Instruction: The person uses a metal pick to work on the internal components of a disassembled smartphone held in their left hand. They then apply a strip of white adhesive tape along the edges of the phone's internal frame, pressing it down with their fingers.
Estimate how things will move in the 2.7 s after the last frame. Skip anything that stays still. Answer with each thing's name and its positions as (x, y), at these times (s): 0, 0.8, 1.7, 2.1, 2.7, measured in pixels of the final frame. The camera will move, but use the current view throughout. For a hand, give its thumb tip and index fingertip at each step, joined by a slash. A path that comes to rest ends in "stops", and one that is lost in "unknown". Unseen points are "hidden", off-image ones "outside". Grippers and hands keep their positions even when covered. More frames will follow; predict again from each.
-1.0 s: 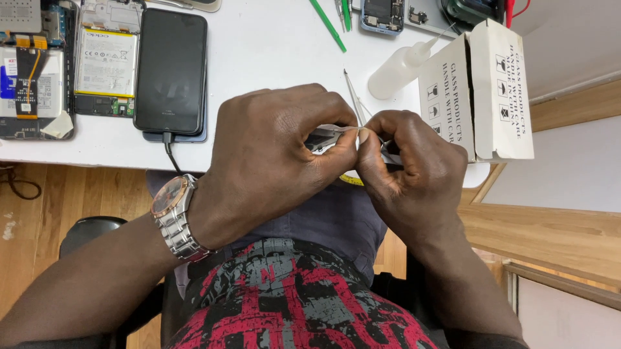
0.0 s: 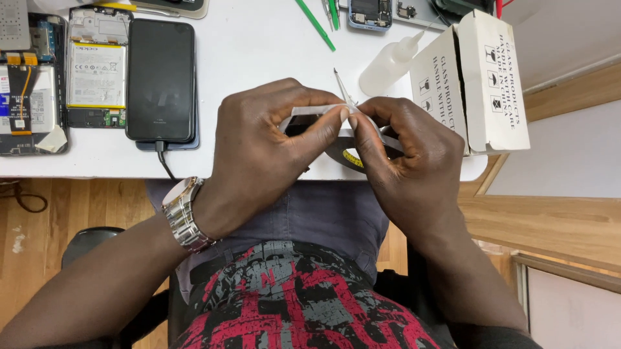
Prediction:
black circuit-patterned phone panel with white edges: (306, 126) (304, 131) (284, 166) (197, 87) (202, 115)
white-edged strip of adhesive film: (386, 142) (383, 146) (347, 127) (332, 110) hidden
left hand: (342, 108)/(347, 104) (339, 119)/(348, 122) (314, 136)/(328, 138) (199, 2)/(196, 17) (225, 23)/(219, 33)
right hand: (355, 114)/(360, 116) (351, 122)/(354, 119) (332, 138)/(334, 148) (302, 101)/(351, 28) (221, 46)/(236, 79)

